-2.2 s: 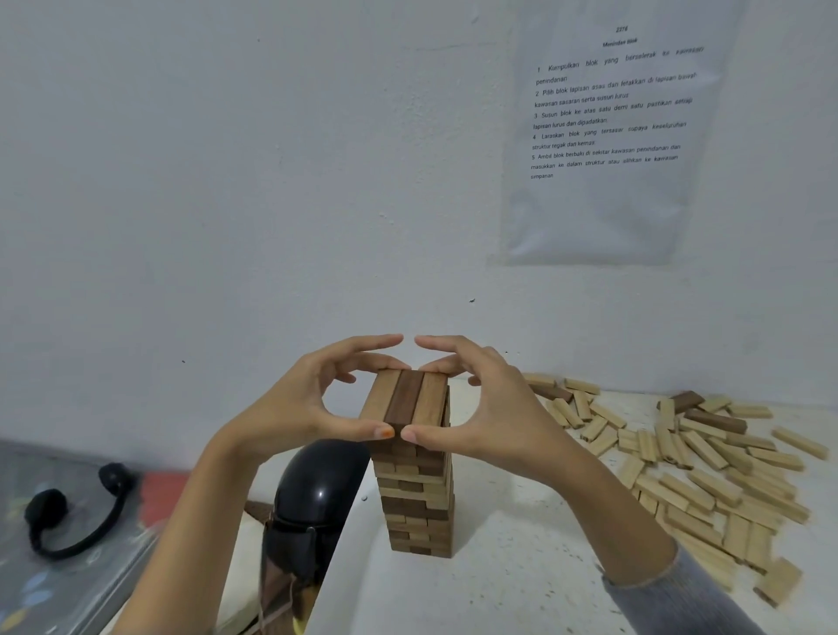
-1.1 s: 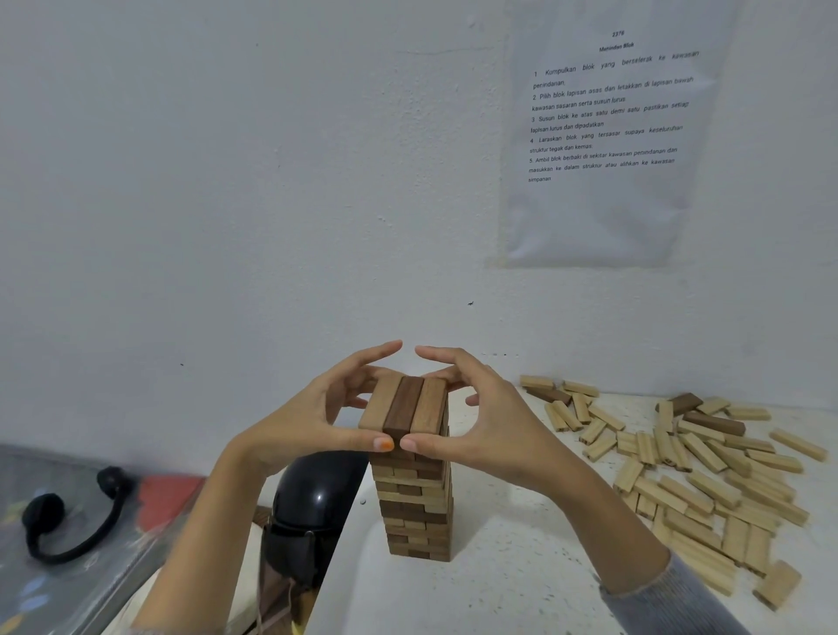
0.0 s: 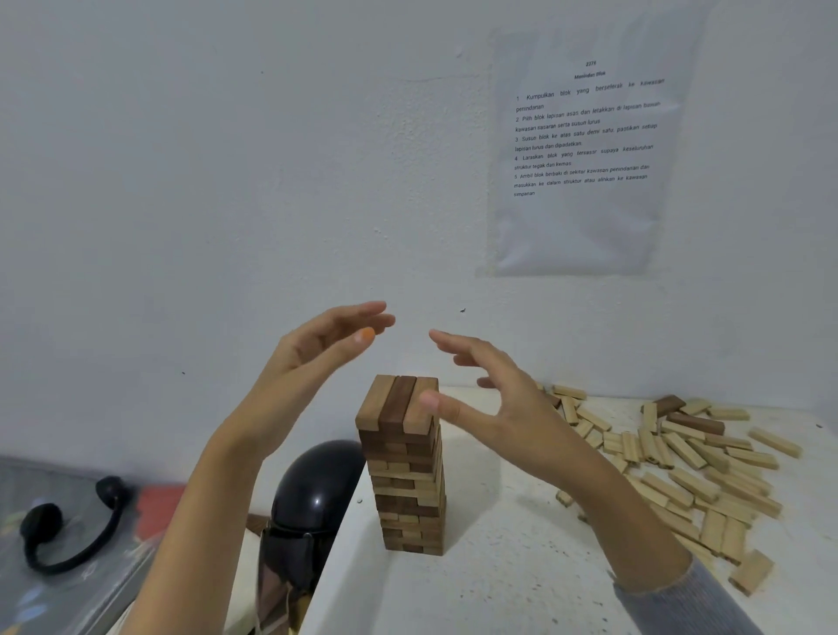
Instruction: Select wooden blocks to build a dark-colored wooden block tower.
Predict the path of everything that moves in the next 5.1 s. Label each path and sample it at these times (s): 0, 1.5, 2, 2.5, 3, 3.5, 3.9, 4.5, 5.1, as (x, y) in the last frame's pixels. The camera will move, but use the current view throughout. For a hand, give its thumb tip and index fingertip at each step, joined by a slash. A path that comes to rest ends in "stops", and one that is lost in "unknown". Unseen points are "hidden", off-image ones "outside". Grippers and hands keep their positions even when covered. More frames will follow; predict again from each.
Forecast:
dark brown wooden block: hidden (550, 398) (538, 407) (558, 394) (572, 415) (575, 442) (567, 518) (555, 554) (556, 576)
brown wooden block: (666, 406) (666, 406) (666, 403) (664, 404) (653, 397) (640, 428) (614, 531) (581, 580) (592, 581)
brown wooden block: (695, 423) (702, 409) (685, 416) (682, 418) (679, 420) (675, 423) (654, 521) (614, 562) (620, 562)
left hand: (375, 336)/(388, 309) (549, 403)/(574, 397) (542, 409)/(557, 392) (551, 371)/(573, 366) (571, 393)/(592, 384) (580, 414)/(586, 397) (575, 486)/(577, 463) (566, 540)/(569, 516) (538, 559)/(562, 529)
right hand: (426, 395)/(428, 327) (702, 423)/(685, 402) (680, 413)/(658, 405) (686, 415)/(651, 393) (656, 398)/(643, 376) (630, 404)/(630, 394) (605, 487)/(601, 487) (582, 543)/(582, 545) (615, 553)/(613, 532)

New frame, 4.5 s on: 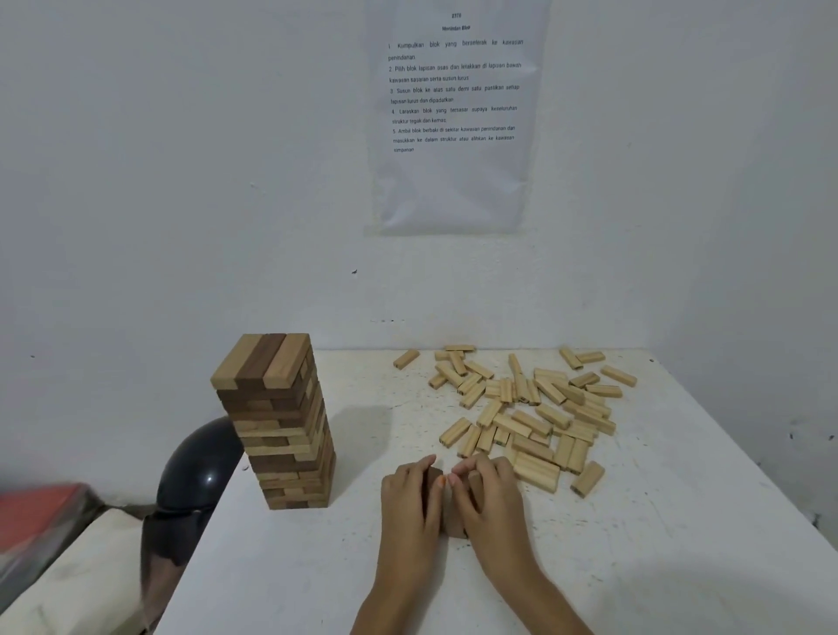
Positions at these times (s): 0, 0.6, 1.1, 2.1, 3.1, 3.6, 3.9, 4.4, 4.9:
dark brown wooden block: (433, 490) (434, 510) (459, 511) (475, 508) (477, 507) (477, 506) (486, 465) (459, 334) (285, 310)
brown wooden block: (453, 508) (462, 507) (471, 497) (475, 488) (476, 487) (477, 485) (482, 444) (450, 311) (286, 286)
brown wooden block: (475, 487) (479, 485) (482, 484) (474, 470) (474, 470) (476, 467) (480, 429) (444, 294) (285, 268)
left hand: (438, 475)/(443, 454) (415, 496)/(436, 467) (442, 500)/(449, 474) (451, 521)/(440, 454) (465, 514)/(468, 463) (467, 519)/(458, 471) (471, 479)/(448, 427) (432, 350)/(395, 303) (252, 323)/(213, 274)
right hand: (454, 476)/(453, 477) (481, 480)/(481, 463) (450, 531)/(475, 447) (488, 509)/(511, 470) (486, 509)/(475, 467) (487, 519)/(477, 466) (499, 486)/(500, 408) (479, 352)/(496, 271) (312, 336)/(356, 244)

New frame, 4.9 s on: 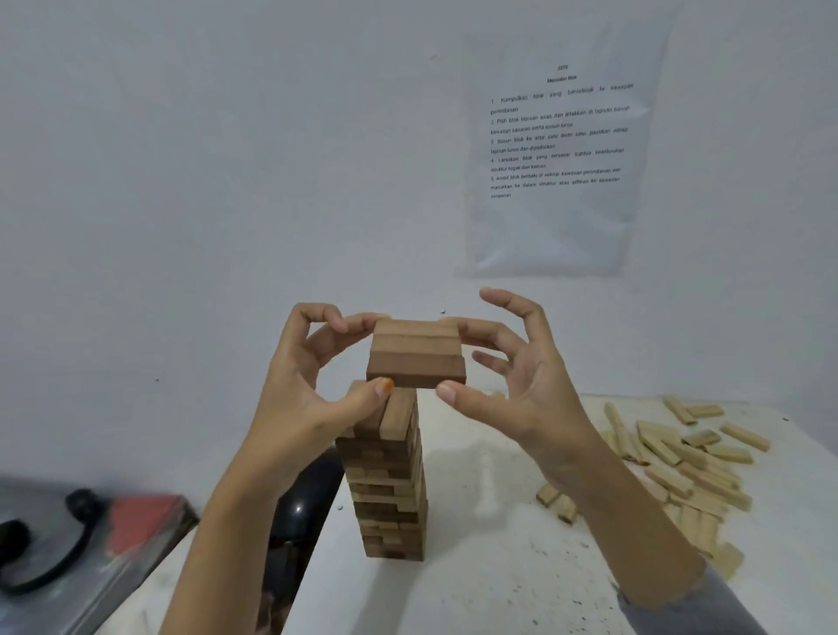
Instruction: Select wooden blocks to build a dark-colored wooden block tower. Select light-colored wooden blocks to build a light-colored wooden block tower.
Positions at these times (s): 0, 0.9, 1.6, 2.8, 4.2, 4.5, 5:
dark brown wooden block: (416, 369) (370, 411) (370, 412) (368, 409) (368, 409) (368, 409) hidden
brown wooden block: (416, 344) (374, 392) (376, 393) (374, 389) (374, 389) (374, 389) hidden
brown wooden block: (416, 327) (379, 377) (381, 378) (379, 378) (379, 378) (379, 378) hidden
pile of light wooden blocks: (668, 469) (668, 469) (668, 469) (668, 469) (624, 468) (618, 468) (628, 475)
left hand: (388, 382)/(350, 332) (355, 420)/(334, 381) (321, 381)/(357, 367) (295, 359)/(316, 323) (557, 402)/(548, 386) (566, 417)/(559, 397) (568, 407)/(554, 388)
right hand: (438, 394)/(477, 299) (373, 428)/(413, 359) (399, 382)/(399, 361) (442, 357)/(446, 332) (606, 420)/(595, 400) (619, 426)/(594, 413) (666, 409)/(657, 397)

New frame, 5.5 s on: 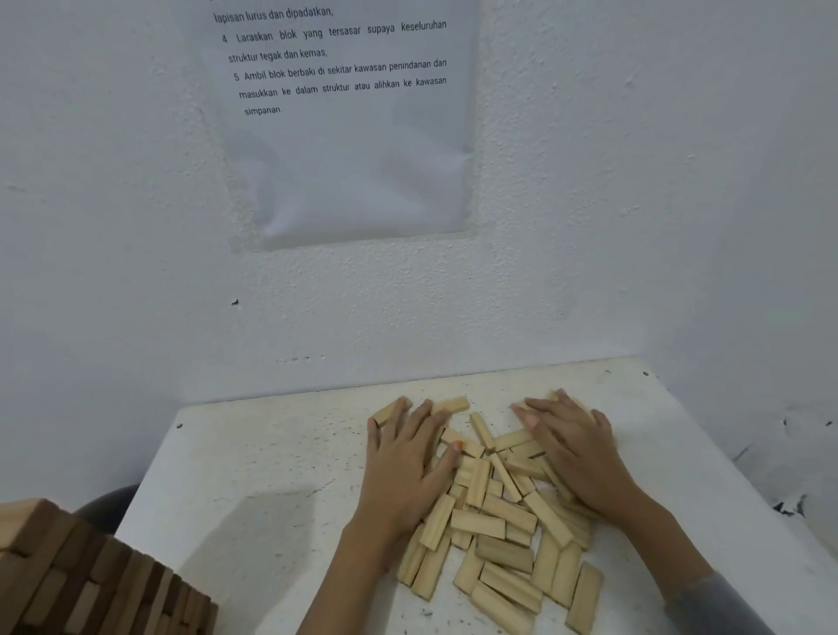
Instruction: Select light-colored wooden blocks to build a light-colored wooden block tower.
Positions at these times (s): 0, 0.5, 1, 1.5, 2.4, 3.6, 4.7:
pile of light wooden blocks: (498, 504) (536, 583) outside outside outside stops
left hand: (454, 443)/(452, 408) (506, 513)/(498, 460) (588, 633)/(564, 536) outside/(591, 570) outside outside outside
right hand: (528, 412)/(511, 400) (555, 488)/(528, 461) (631, 561)/(605, 539) (679, 597)/(661, 576) outside outside outside

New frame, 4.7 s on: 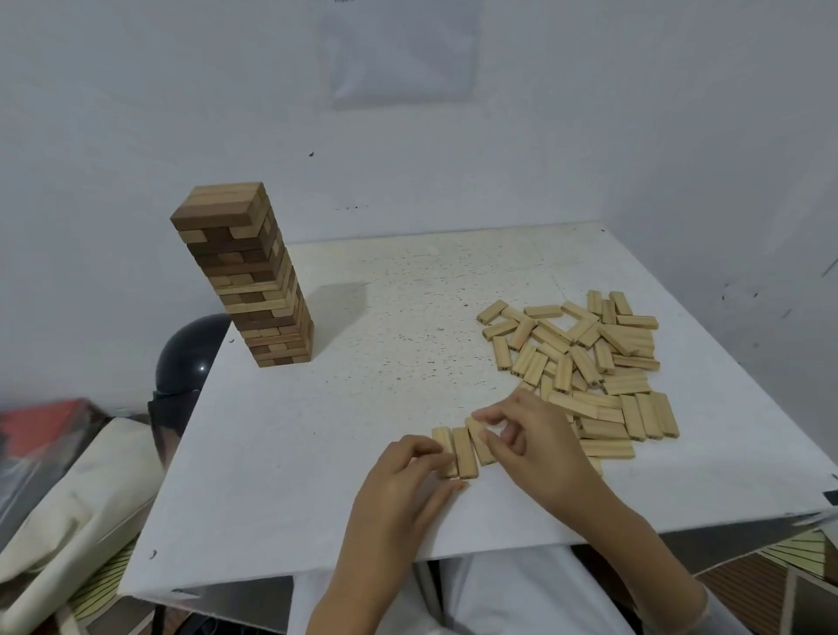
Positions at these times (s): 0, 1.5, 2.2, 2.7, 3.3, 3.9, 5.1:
light wooden block: (444, 450) (379, 336) stops
light wooden block: (465, 452) (391, 336) stops
light wooden block: (482, 440) (404, 333) stops
light wooden block: hidden hidden hidden hidden hidden (517, 395) (594, 361)
left hand: (464, 480)/(458, 462) (382, 351)/(384, 354) (380, 344)/(379, 342) (380, 339)/(378, 336) (479, 361)/(481, 371) (533, 386)/(532, 365) (600, 339)/(611, 332)
right hand: (476, 426)/(468, 414) (406, 367)/(397, 362) (396, 347)/(392, 340) (399, 328)/(398, 332) (523, 347)/(519, 341) (555, 367)/(558, 342) (629, 339)/(644, 330)

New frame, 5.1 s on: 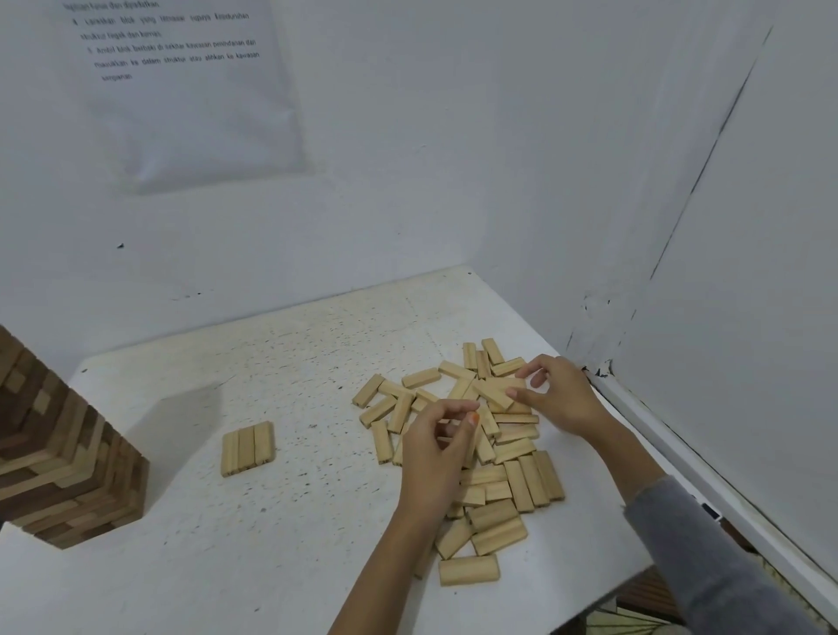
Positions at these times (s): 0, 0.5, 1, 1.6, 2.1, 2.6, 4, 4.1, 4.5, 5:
light wooden block: (470, 439) (454, 443) (383, 473) (301, 573) (303, 577) (307, 571) (315, 563) (314, 564) (317, 564) (292, 546)
light wooden block: (508, 384) (505, 378) (429, 425) (321, 560) (325, 558) (323, 554) (312, 543) (309, 543) (315, 542) (289, 526)
light wooden block: hidden hidden hidden (351, 528) (359, 535) (339, 545) (308, 525) (307, 526) (306, 528) (284, 512)
left hand: (471, 413)/(480, 403) (454, 416)/(463, 406) (381, 447)/(386, 432) (293, 551)/(297, 525) (285, 563)/(298, 532) (303, 557)/(299, 522) (299, 589)/(274, 513) (303, 578)/(270, 504) (306, 585)/(311, 544) (286, 564)/(254, 517)
right hand: (505, 392)/(517, 378) (518, 382)/(509, 372) (425, 426)/(418, 408) (321, 520)/(309, 521) (345, 523)/(328, 483) (324, 572)/(319, 495) (318, 559)/(346, 476) (334, 546)/(335, 472) (328, 569)/(317, 529) (306, 557)/(309, 503)

